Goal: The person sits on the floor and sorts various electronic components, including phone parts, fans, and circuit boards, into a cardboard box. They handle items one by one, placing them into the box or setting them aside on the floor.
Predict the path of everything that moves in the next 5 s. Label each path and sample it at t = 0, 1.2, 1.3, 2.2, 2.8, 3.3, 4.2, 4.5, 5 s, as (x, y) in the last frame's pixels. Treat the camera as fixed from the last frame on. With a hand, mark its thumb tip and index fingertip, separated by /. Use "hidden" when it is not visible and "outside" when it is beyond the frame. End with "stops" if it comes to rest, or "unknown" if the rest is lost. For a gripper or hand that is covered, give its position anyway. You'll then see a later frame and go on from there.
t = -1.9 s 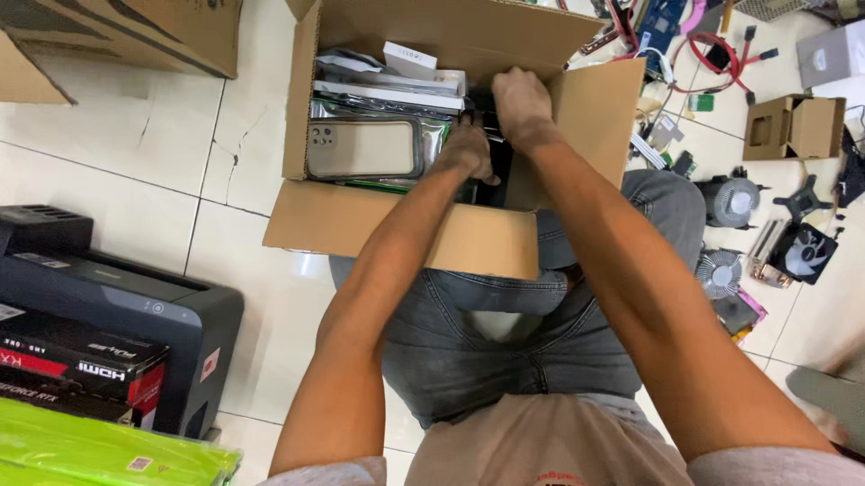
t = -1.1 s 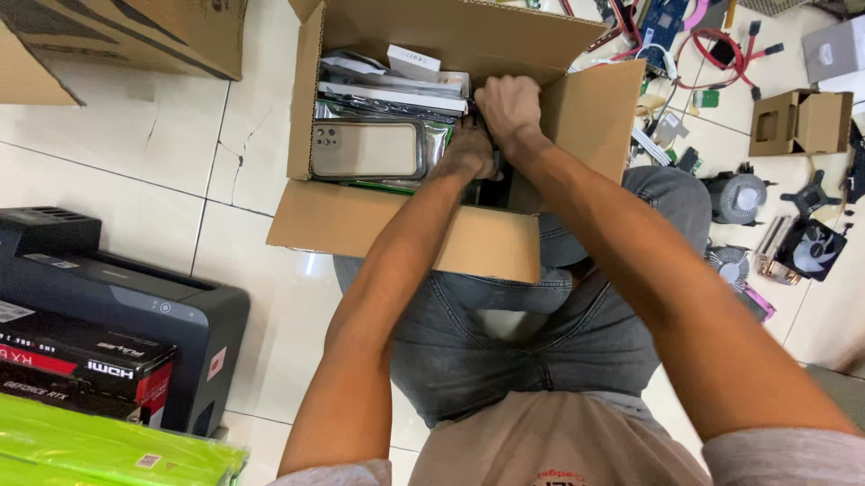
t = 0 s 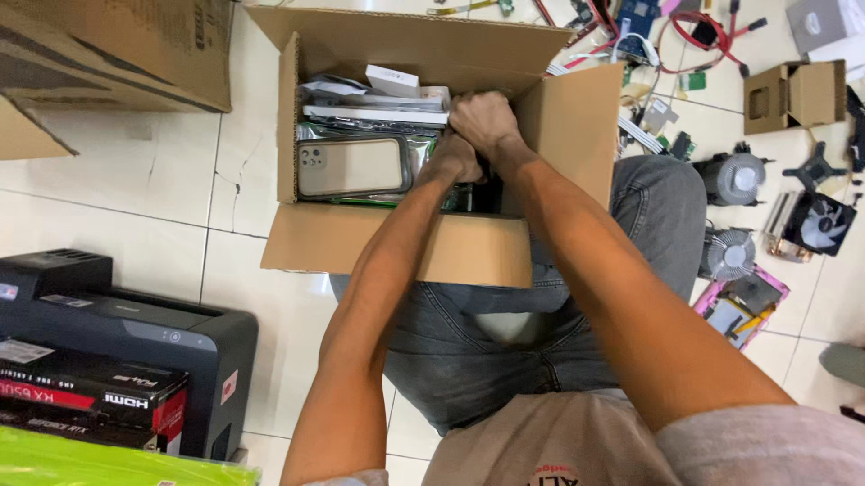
orange phone back cover: hidden (570, 4) (570, 4) (570, 4) (570, 4) outside (685, 55) (702, 115) (676, 124)
gold phone housing: hidden (573, 2) (573, 2) (573, 2) (573, 2) outside (716, 72) (725, 130) (694, 145)
left hand: (491, 191)/(473, 133) (399, 135)/(402, 79) (378, 121)/(401, 73) (405, 109)/(369, 96) (729, 138)/(713, 116) outside (732, 66)/(733, 56) (738, 141)/(740, 123) (713, 158)/(773, 122)
right hand: (460, 111)/(458, 114) (452, 107)/(445, 93) (449, 107)/(438, 99) (441, 133)/(435, 110) (743, 131)/(760, 102) outside (782, 72)/(813, 49) (733, 210)/(804, 121) (685, 226)/(756, 138)

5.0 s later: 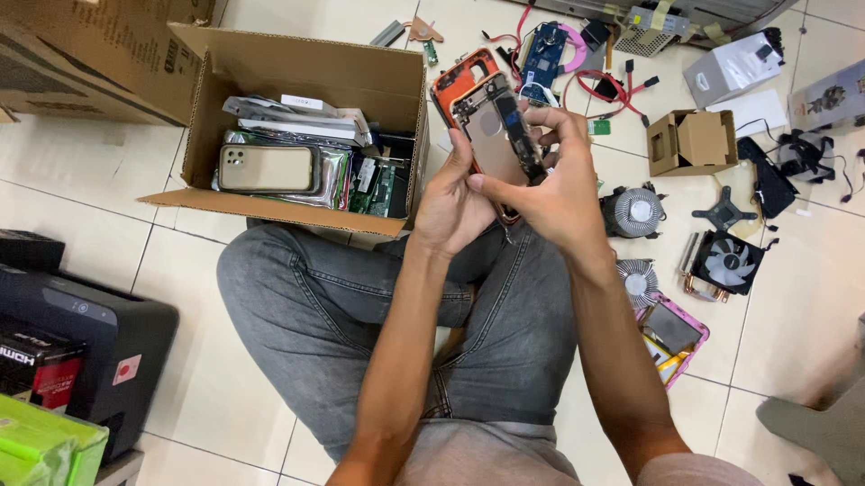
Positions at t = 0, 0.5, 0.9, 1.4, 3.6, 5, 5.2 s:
orange phone back cover: (473, 115) (484, 129) (463, 140) (517, 228) outside stops
gold phone housing: (499, 136) (565, 125) (556, 197) (547, 262) (525, 256) stops
black phone case: (766, 177) (766, 177) (766, 177) (766, 177) (766, 177) (766, 177) (746, 183)
yellowish translucent phone cover: (738, 189) (738, 189) (738, 189) hidden hidden outside (834, 191)
left hand: (459, 123)/(509, 99) (493, 133)/(487, 94) (409, 133)/(487, 124) (513, 204)/(549, 227) (742, 292)/(732, 265) (732, 241)/(734, 205) (733, 244)/(732, 211)
right hand: (468, 193)/(526, 124) (549, 143)/(540, 113) (574, 199)/(592, 179) (586, 260)/(611, 245) (736, 207)/(791, 195) (859, 250)/outside (826, 209)/(828, 187)

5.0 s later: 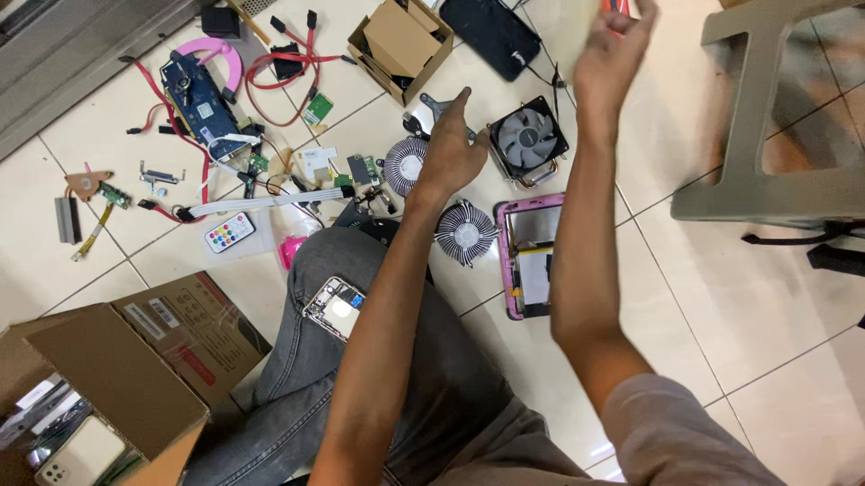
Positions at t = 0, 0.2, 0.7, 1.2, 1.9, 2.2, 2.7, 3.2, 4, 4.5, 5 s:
black phone case: (489, 32) (477, 29) (477, 23) (506, 33) (588, 19) (558, 27) (580, 74) (591, 66) outside (637, 0) (637, 86)
yellowish translucent phone cover: (581, 30) (514, 21) (496, 43) (518, 31) (619, 30) (552, 94) (560, 119) (564, 133) (635, 26) (608, 52) (642, 155)
left hand: (494, 128)/(470, 84) (497, 130)/(476, 90) (502, 140)/(482, 107) (495, 138)/(481, 108) (521, 103)/(509, 80) (535, 77)/(528, 46) (551, 113)/(549, 63) (561, 117)/(572, 56) (559, 116)/(538, 78) (544, 137)/(539, 113) (529, 161)/(516, 135)
right hand: (605, 31)/outside (549, 9)/outside (511, 25)/(508, 29) (553, 16)/(545, 24) (661, 40)/(648, 36) (586, 100)/(577, 94) (596, 89)/(585, 116) (602, 117)/(593, 133) outside (572, 25)/(643, 9) (628, 131)/(690, 101)

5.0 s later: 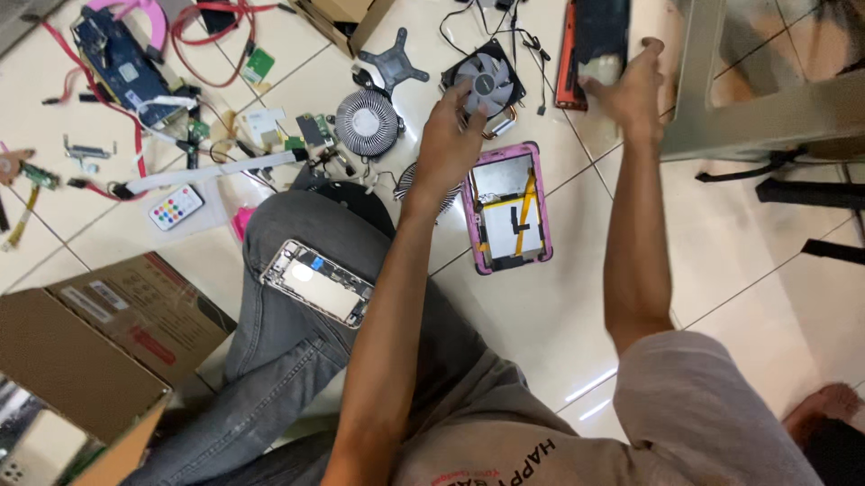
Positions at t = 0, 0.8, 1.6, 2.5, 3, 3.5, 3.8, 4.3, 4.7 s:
small beige film scrap: hidden hidden (221, 141) (264, 138) (422, 154) (592, 45) (583, 46) stops
long white ribbon strip: (210, 170) (210, 170) (210, 170) (51, 183) (108, 144) stops
left hand: (482, 113)/(468, 88) (436, 203)/(383, 152) (216, 179)/(216, 151) (139, 135)/(55, 121) (377, 136)/(351, 104) (422, 147)/(421, 126) (179, 152)/(168, 126) (234, 148)/(229, 117) (250, 116)/(236, 101)
right hand: (581, 81)/(640, 45) (371, 145)/(366, 121) (264, 144)/(240, 99) (228, 117)/(200, 119) (433, 163)/(422, 145) (560, 65)/(588, 25) (248, 167)/(236, 157) (248, 105)/(245, 104) (267, 80)/(250, 81)

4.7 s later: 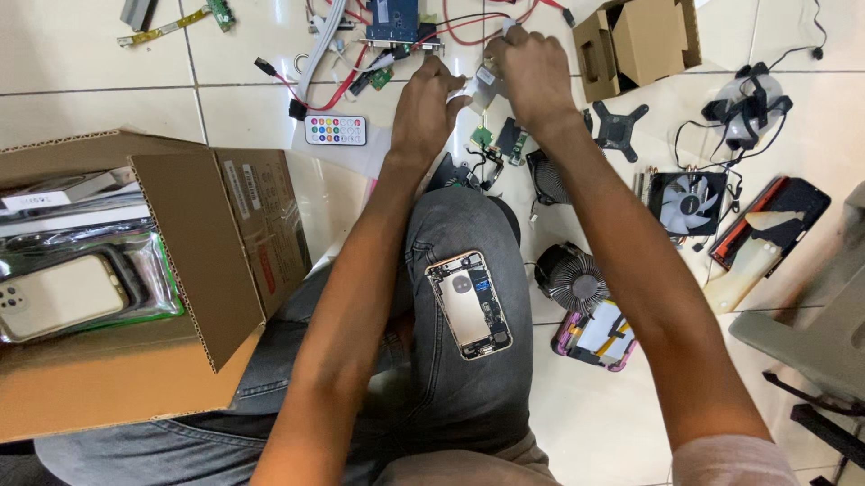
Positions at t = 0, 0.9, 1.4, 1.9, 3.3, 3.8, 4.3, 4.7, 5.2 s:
blue graphics card: (393, 20) (393, 20) (393, 20) (393, 20) (393, 20) (393, 20) (393, 20) (393, 20) outside
small flex cable with white connector: hidden hidden hidden hidden (471, 136) (461, 177) (468, 94) (418, 108) (419, 112)
left hand: (475, 96)/(471, 73) (490, 135)/(492, 132) (778, 308)/(780, 299) (712, 337)/(748, 299) (454, 187)/(464, 179) (434, 262)/(455, 244) (324, 183)/(334, 145) (366, 136)/(287, 119) (346, 138)/(283, 94)
right hand: (509, 72)/(492, 63) (540, 87)/(548, 88) (740, 286)/(730, 269) outside (484, 141)/(462, 134) (454, 192)/(467, 181) (456, 92)/(471, 96) (409, 87)/(421, 53) (332, 28)/outside

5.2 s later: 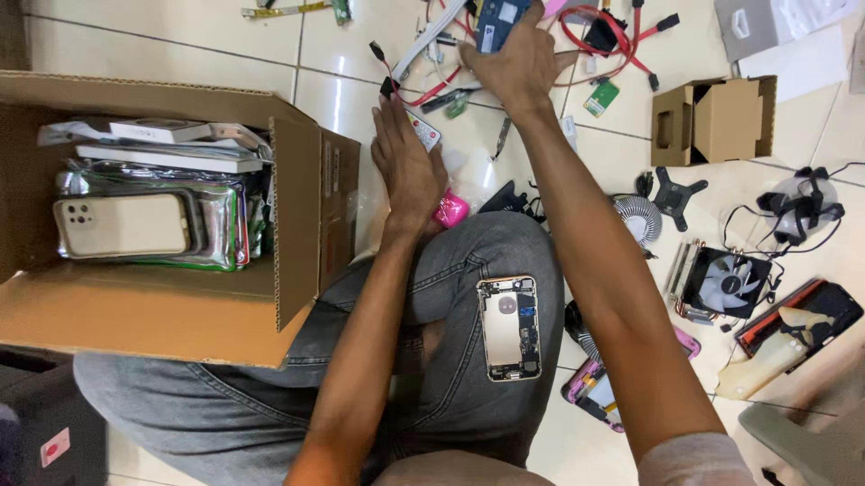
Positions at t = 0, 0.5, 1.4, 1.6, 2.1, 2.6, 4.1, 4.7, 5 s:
blue graphics card: (500, 22) (526, 49) (537, 45) (532, 52) (466, 131) stops
long white ribbon strip: (427, 38) (468, 16) (470, 2) (449, 4) stops
small round speaker with wires: hidden (483, 75) (463, 75) (448, 125) (256, 307) (4, 404) outside outside outside
small metal piece: hidden hidden hidden hidden (288, 300) (36, 414) (32, 450) (124, 424) (148, 464)
left hand: (434, 147)/(394, 94) (497, 84)/(472, 33) (454, 71)/(463, 59) (435, 131)/(448, 115) (231, 350)/(230, 285) outside outside outside outside
right hand: (454, 48)/outside (510, 103)/(548, 73) (508, 94)/(569, 64) (507, 104)/(563, 64) (316, 382)/(319, 245) (83, 413)/(88, 369) (60, 459)/(61, 436) (137, 453)/(192, 445) (164, 485)/outside

